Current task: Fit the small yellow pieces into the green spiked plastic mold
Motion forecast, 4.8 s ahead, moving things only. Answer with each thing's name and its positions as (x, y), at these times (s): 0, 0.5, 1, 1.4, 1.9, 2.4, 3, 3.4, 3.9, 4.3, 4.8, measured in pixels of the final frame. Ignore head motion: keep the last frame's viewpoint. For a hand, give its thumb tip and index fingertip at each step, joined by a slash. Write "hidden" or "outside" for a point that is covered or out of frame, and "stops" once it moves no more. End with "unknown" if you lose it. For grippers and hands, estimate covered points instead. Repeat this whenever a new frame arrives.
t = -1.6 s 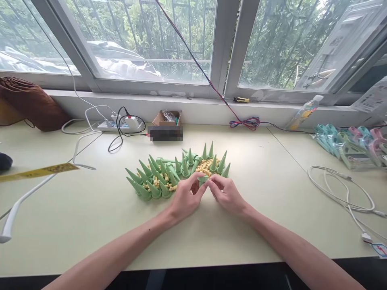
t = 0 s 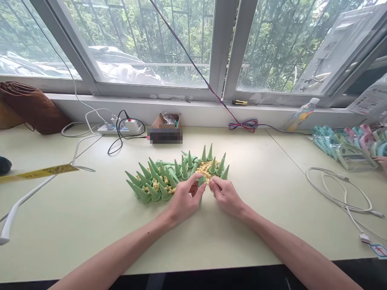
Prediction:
right hand: (210, 181)/(215, 192) (210, 179)/(218, 193) (209, 182)/(210, 190) (208, 178)/(214, 191) (207, 184)/(208, 185) (211, 180)/(219, 192) (209, 182)/(206, 177) (209, 183)/(205, 183) (209, 183)/(206, 187) (207, 181)/(212, 191) (208, 179)/(213, 191)

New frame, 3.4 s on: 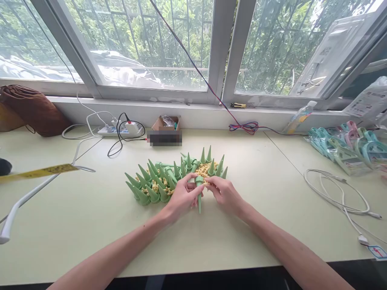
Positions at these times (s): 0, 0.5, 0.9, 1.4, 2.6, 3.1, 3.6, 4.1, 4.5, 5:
green plastic cone spike: (200, 192) (200, 187) (201, 185) (201, 184) (204, 195) stops
left hand: (208, 184)/(201, 179) (205, 188)/(203, 181) (204, 188)/(206, 182) (205, 187)/(205, 182) (207, 187)/(204, 185) stops
right hand: (208, 185)/(204, 185) (208, 185)/(205, 189) (206, 183)/(211, 193) (208, 181)/(212, 193) (207, 185)/(214, 194) (207, 185)/(212, 195) (206, 188)/(211, 198) (206, 186)/(213, 197) (205, 183)/(214, 194) (205, 185)/(211, 196)

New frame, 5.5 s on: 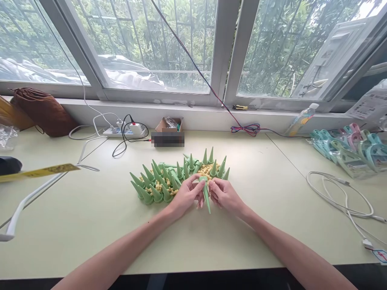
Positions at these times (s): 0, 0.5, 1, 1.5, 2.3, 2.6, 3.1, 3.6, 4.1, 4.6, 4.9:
small yellow plastic piece: (209, 186) (209, 189) (210, 189) (210, 189) (211, 189) (211, 189) (211, 185) (210, 184) (210, 184) (209, 182) (213, 180)
right hand: (210, 182)/(215, 194) (210, 181)/(215, 194) (209, 181)/(217, 193) (211, 184)/(215, 197) (212, 184)/(215, 197) (212, 182)/(215, 196) (215, 178)/(216, 194) (209, 186)/(214, 196) (209, 184)/(215, 198) (209, 183)/(216, 195) (216, 176)/(218, 191)

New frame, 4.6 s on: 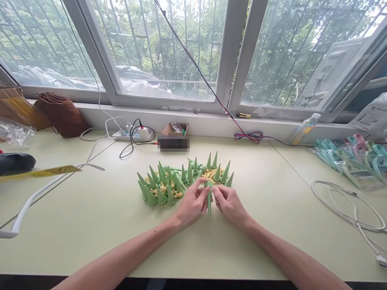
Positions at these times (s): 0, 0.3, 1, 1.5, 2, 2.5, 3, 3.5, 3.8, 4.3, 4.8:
left hand: (211, 186)/(210, 185) (210, 186)/(210, 185) (209, 189)/(210, 186) (221, 217)/(215, 226) (221, 215)/(211, 226) (220, 215)/(211, 227) (220, 216)/(210, 225) (219, 215)/(210, 225) (216, 206)/(212, 215) (208, 195)/(212, 186) (207, 196)/(212, 188)
right hand: (213, 187)/(220, 201) (220, 180)/(221, 196) (218, 181)/(220, 191) (216, 185)/(213, 185) (217, 186)/(213, 185) (217, 187)/(213, 184) (217, 186)/(214, 187) (218, 182)/(219, 188) (220, 180)/(220, 186) (217, 183)/(216, 185) (215, 185)/(213, 185)

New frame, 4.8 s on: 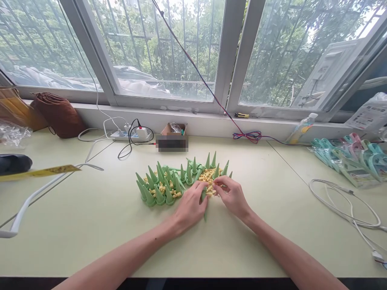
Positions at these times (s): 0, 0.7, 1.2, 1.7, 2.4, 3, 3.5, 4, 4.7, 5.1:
right hand: (214, 185)/(212, 185) (215, 184)/(211, 187) (215, 186)/(211, 190) (213, 187)/(211, 193) (212, 187)/(212, 191) (211, 190)/(211, 191) (211, 188)/(215, 196) (211, 191)/(211, 195) (211, 189)/(214, 198) (211, 189)/(211, 195)

